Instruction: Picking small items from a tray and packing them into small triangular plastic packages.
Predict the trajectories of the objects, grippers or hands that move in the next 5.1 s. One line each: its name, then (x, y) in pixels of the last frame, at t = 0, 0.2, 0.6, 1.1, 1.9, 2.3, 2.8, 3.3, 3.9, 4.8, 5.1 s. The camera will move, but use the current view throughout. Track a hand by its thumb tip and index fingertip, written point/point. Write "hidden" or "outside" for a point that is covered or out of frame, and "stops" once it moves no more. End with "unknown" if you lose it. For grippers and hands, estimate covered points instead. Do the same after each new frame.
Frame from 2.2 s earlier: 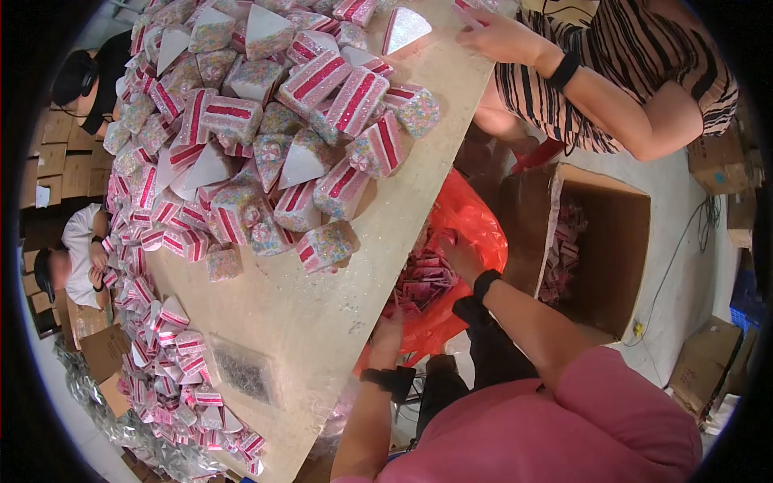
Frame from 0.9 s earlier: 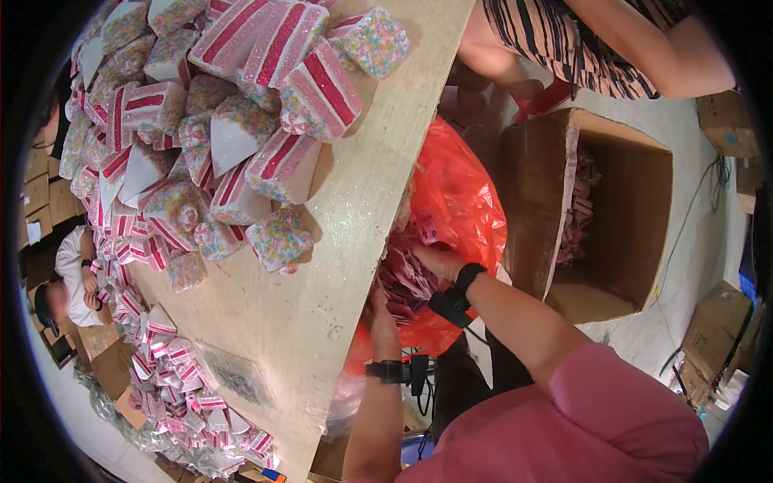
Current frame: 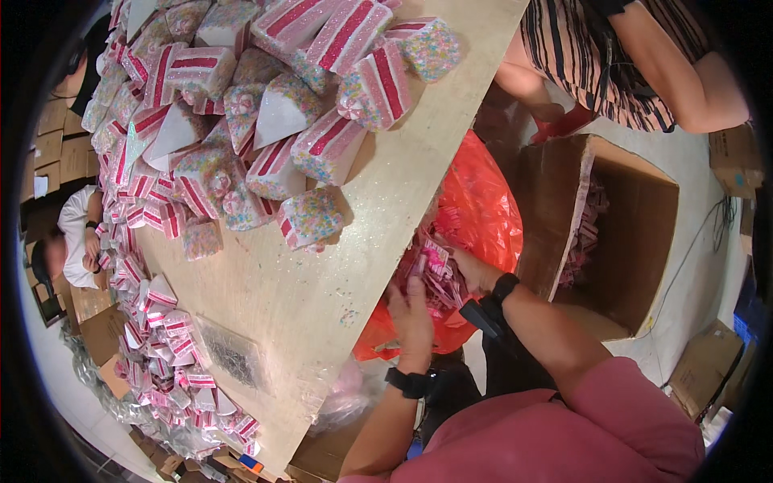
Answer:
bunch of pink paper tags: (437, 275) (429, 279) (431, 276) (452, 266) (470, 284) (482, 300) (505, 335) (524, 425) (199, 455) (177, 316) (183, 315)
left hand: (409, 279)/(394, 271) (378, 279)/(385, 270) (395, 271)/(417, 275) (433, 257)/(410, 257) (485, 268)/(449, 252) (508, 284)/(463, 254) (553, 320)/(497, 270) (586, 411)/(532, 355) (207, 446)/(149, 381) (182, 282)/(178, 288) (190, 284)/(188, 287)
right hand: (434, 238)/(417, 254) (429, 239)/(413, 255) (419, 260)/(402, 264) (447, 262)/(432, 247) unknown

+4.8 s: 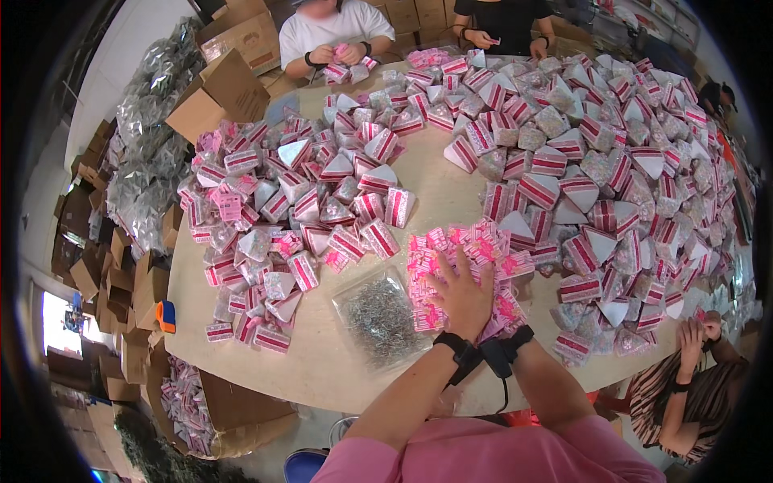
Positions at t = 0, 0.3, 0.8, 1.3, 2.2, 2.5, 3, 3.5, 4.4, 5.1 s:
clear plastic tray of metal pins: (379, 319) (379, 319) (379, 319) (378, 315) (350, 338) (342, 346) (465, 385) (505, 367) (515, 368) (515, 368)
left hand: (490, 268)/(457, 248) (483, 272)/(455, 255) (394, 308)/(383, 287) (343, 333)/(336, 324) (313, 348)/(311, 329) (299, 350)/(302, 335) (424, 372)/(429, 349) (436, 372)/(442, 359) (384, 279)/(374, 268) (376, 278)/(366, 259)

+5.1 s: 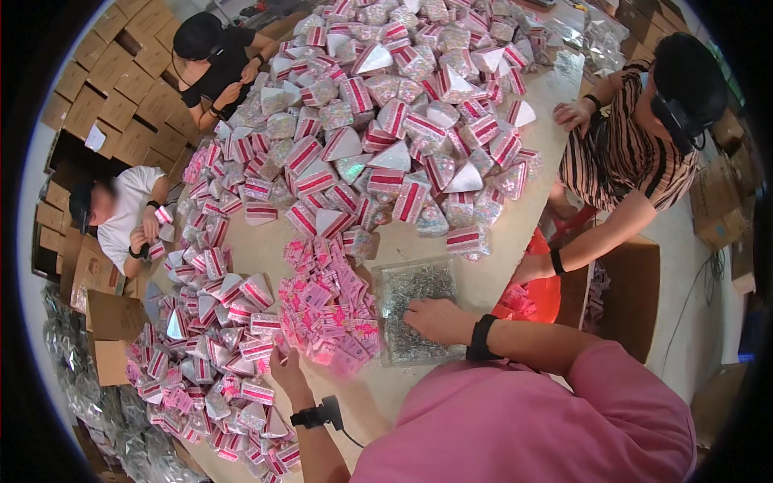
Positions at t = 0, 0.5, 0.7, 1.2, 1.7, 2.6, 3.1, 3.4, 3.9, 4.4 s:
single pink hang tag: hidden (325, 344) (330, 349) (338, 342) (356, 347) (386, 354) (386, 369) (378, 347) (421, 364) (442, 369)
left hand: (293, 350)/(278, 345) (334, 352)/(318, 339) (343, 354)/(326, 341) (338, 358)/(343, 340) (350, 373)/(369, 345) (378, 366)/(388, 356) (362, 353)/(356, 352) (369, 355)/(364, 355) (361, 361)/(348, 336) (384, 377)/(378, 374)
right hand: (420, 325)/(415, 320) (424, 327)/(416, 323) (423, 324)/(418, 320) (412, 312)/(416, 314) (396, 323)/(398, 320) (373, 334)/(377, 333) (364, 338)/(369, 339) (362, 331)/(366, 331) (363, 351)/(370, 356) (385, 368)/(392, 370)

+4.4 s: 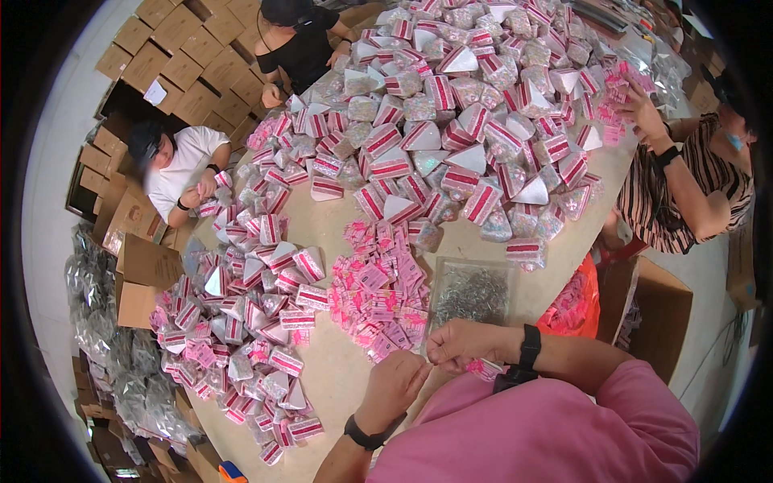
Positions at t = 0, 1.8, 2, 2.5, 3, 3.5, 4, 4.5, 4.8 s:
single pink hang tag: (483, 368) hidden hidden (531, 335) (461, 372) (344, 393) (332, 403) (334, 396) (337, 389)
glittery cake slice ornament: (425, 235) (425, 235) (418, 240) (399, 252) (397, 340) (337, 363) (321, 371) (320, 367) (324, 363)
left hand: (427, 367)/(422, 363) (429, 276)/(428, 268) (425, 244)/(428, 218) (405, 275)/(382, 238) (374, 356)/(383, 322) (340, 394)/(305, 354) (333, 396)/(286, 372) (337, 390)/(282, 371) (341, 384)/(283, 369)
right hand: (430, 358)/(436, 361) (473, 304)/(473, 299) (493, 307)/(493, 305) (504, 300)/(501, 301) (418, 351)/(411, 354) (356, 392)/(349, 384) (339, 398)/(331, 393) (343, 393)/(339, 386) (348, 386)/(342, 380)

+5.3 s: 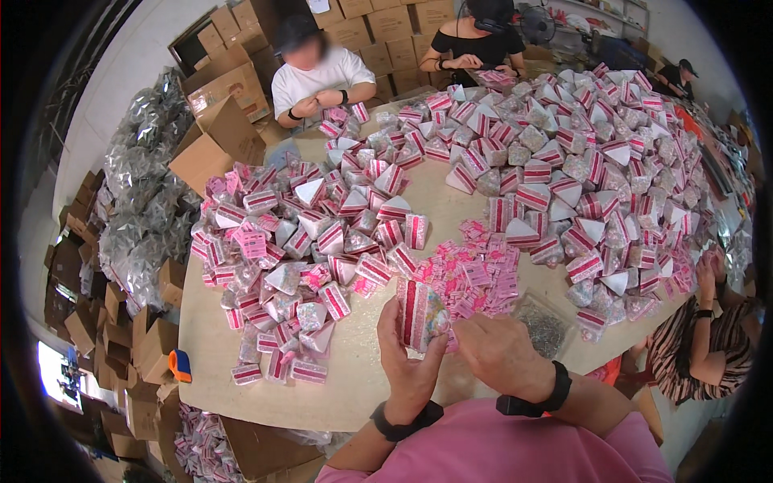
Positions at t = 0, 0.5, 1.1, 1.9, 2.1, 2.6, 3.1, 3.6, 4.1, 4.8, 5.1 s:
glittery cake slice ornament: (420, 315) (428, 316) (313, 371) stops
left hand: (444, 336)/(395, 302) (446, 338)/(404, 302) (413, 326)/(397, 316) (447, 356)/(448, 349) (447, 356)/(449, 350) outside outside (481, 283)/(479, 261) (460, 264)/(459, 263) (450, 274)/(443, 273) (440, 274)/(436, 275)
right hand: (463, 341)/(465, 337) (465, 340)/(464, 331) (457, 338)/(459, 328) (520, 366)/(519, 358) (522, 358)/(524, 353) (541, 343)/(539, 340) (535, 344)/(533, 344) (538, 347)/(533, 348) (535, 341)/(534, 341) (531, 342)/(531, 342) (527, 342)/(528, 342)

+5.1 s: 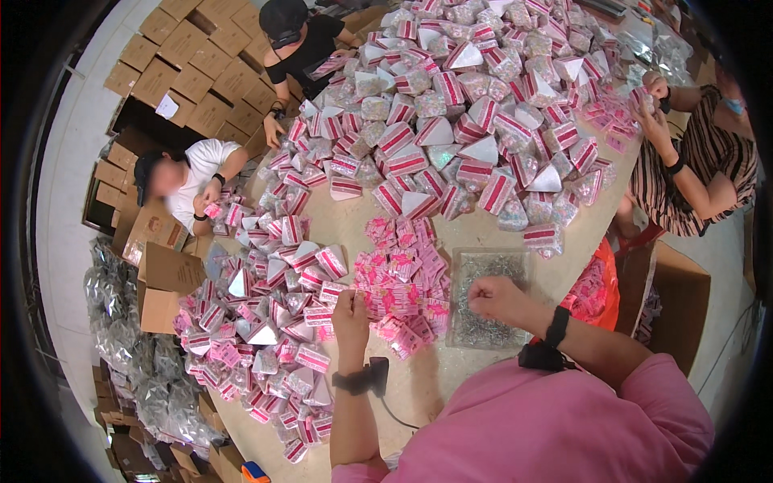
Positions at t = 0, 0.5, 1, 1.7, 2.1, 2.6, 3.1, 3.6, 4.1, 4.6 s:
single pink hang tag: hidden hidden (388, 348) (375, 355) (383, 348) (395, 344) (395, 344) (398, 348) (418, 353) (445, 363)
left hand: (359, 295)/(358, 296) (367, 318)/(367, 317) (376, 339)/(379, 336) (354, 346)/(367, 340) (355, 342)/(370, 330) (375, 352)/(385, 325) (404, 354)/(373, 329) (387, 342)/(382, 343) (387, 340)/(382, 349) (417, 374)/(408, 340)
right hand: (472, 307)/(475, 306) (417, 338)/(419, 337) (396, 333)/(397, 331) (408, 292)/(412, 290) (401, 330)/(399, 326) (392, 328)/(392, 327) (386, 331)/(388, 331) (389, 331)/(390, 332) (391, 337)/(392, 341) (408, 359)/(412, 363)

